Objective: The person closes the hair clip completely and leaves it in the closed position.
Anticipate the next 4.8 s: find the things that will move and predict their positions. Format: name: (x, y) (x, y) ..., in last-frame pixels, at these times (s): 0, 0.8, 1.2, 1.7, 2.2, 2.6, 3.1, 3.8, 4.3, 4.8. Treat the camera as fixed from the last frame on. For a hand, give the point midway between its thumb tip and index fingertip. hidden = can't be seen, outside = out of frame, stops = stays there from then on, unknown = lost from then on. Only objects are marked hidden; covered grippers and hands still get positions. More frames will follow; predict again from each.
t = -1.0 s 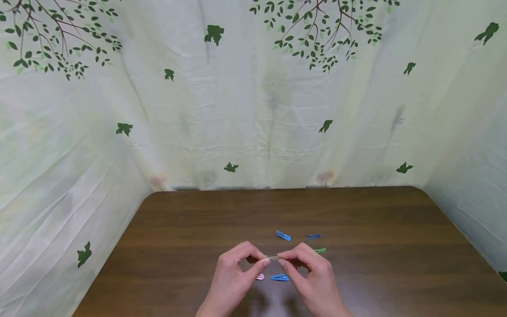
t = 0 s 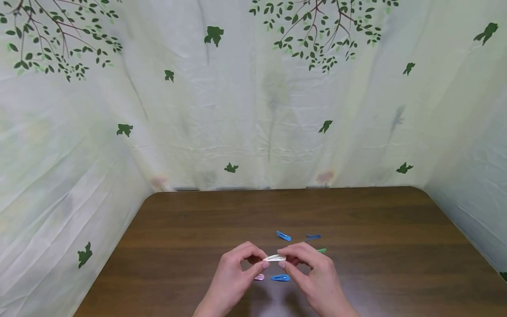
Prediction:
white hair clip: (275, 258) (277, 262) (282, 263) (293, 265) (301, 270) (305, 269) (306, 273) stops
left hand: (262, 263) (263, 264) (268, 267) (277, 268) (285, 272) (289, 271) (290, 275) (291, 276) (279, 258) (263, 242)
right hand: (271, 259) (273, 264) (278, 266) (288, 269) (296, 272) (300, 272) (302, 275) (303, 276) (300, 262) (287, 244)

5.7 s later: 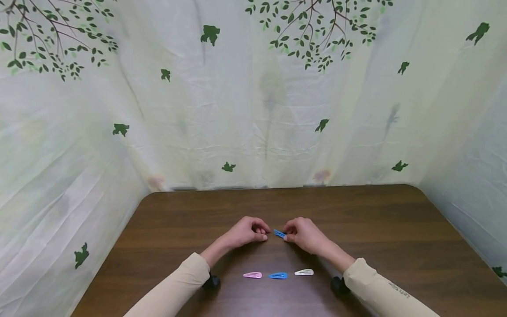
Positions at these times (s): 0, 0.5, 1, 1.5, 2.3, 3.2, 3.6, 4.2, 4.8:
light blue hair clip: (280, 234) (279, 236) (280, 239) (279, 237) (278, 239) (279, 257) (276, 258) (272, 259) (273, 266)
left hand: (261, 235) (261, 235) (261, 236) (258, 237) (254, 241) (264, 259) (263, 262) (260, 263) (260, 269)
right hand: (276, 236) (276, 237) (275, 238) (276, 237) (274, 240) (277, 258) (274, 260) (273, 261) (273, 266)

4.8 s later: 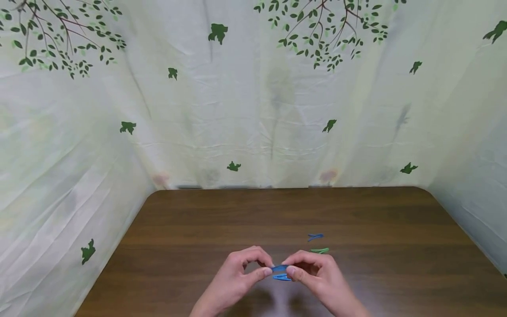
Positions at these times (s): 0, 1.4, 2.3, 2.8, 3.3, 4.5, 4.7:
light blue hair clip: (279, 269) (275, 273) (262, 283) (257, 292) (255, 296) stops
left hand: (266, 271) (262, 276) (247, 284) (242, 295) (241, 298) (244, 285) (253, 280)
right hand: (279, 268) (271, 276) (259, 286) (253, 296) (253, 299) (260, 294) (268, 289)

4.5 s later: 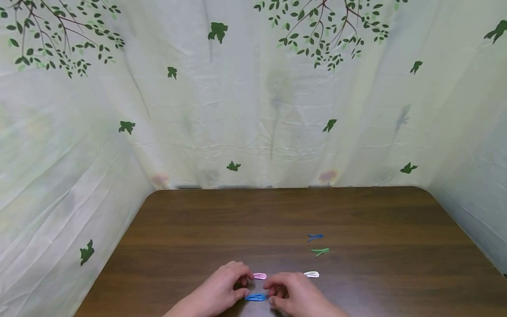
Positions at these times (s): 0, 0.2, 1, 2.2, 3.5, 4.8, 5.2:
green hair clip: (320, 252) (320, 252) (320, 252) (320, 252) (315, 247) (303, 243) (298, 251)
left hand: (245, 286) (253, 281) (278, 264) (297, 252) (289, 253) (275, 242) (272, 248)
right hand: (260, 295) (268, 290) (315, 270) (319, 249) (312, 248) (301, 245) (296, 251)

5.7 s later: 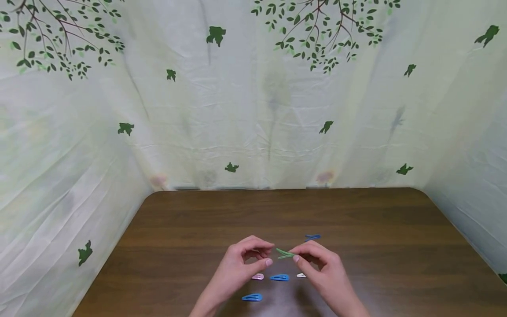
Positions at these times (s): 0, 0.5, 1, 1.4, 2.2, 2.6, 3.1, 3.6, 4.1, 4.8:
green hair clip: (286, 254) (280, 257) (278, 258) (278, 257) (279, 258) (280, 256) (281, 258) (281, 263) (283, 269) (283, 276)
left hand: (266, 254) (268, 259) (266, 259) (265, 260) (269, 262) (268, 260) (267, 262) (267, 267) (268, 274) (267, 280)
right hand: (285, 255) (279, 258) (276, 259) (274, 257) (276, 261) (278, 259) (277, 259) (278, 266) (280, 272) (280, 279)

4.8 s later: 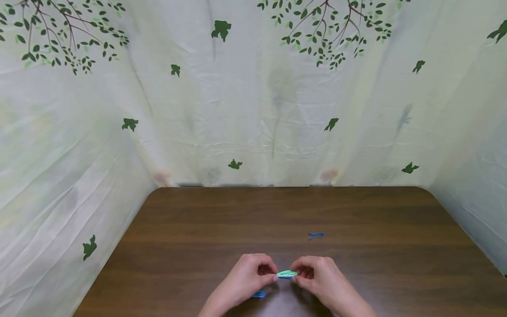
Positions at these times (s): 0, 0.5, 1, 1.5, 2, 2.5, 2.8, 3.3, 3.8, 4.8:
green hair clip: (287, 274) (286, 281) (285, 286) stops
left hand: (271, 277) (269, 284) (270, 289) (270, 290) (270, 291) (271, 292) (271, 280) (278, 257) (283, 244) (293, 240)
right hand: (283, 276) (282, 285) (283, 289) (283, 290) (283, 290) (284, 288) (288, 281) (303, 256) (311, 248) (314, 236)

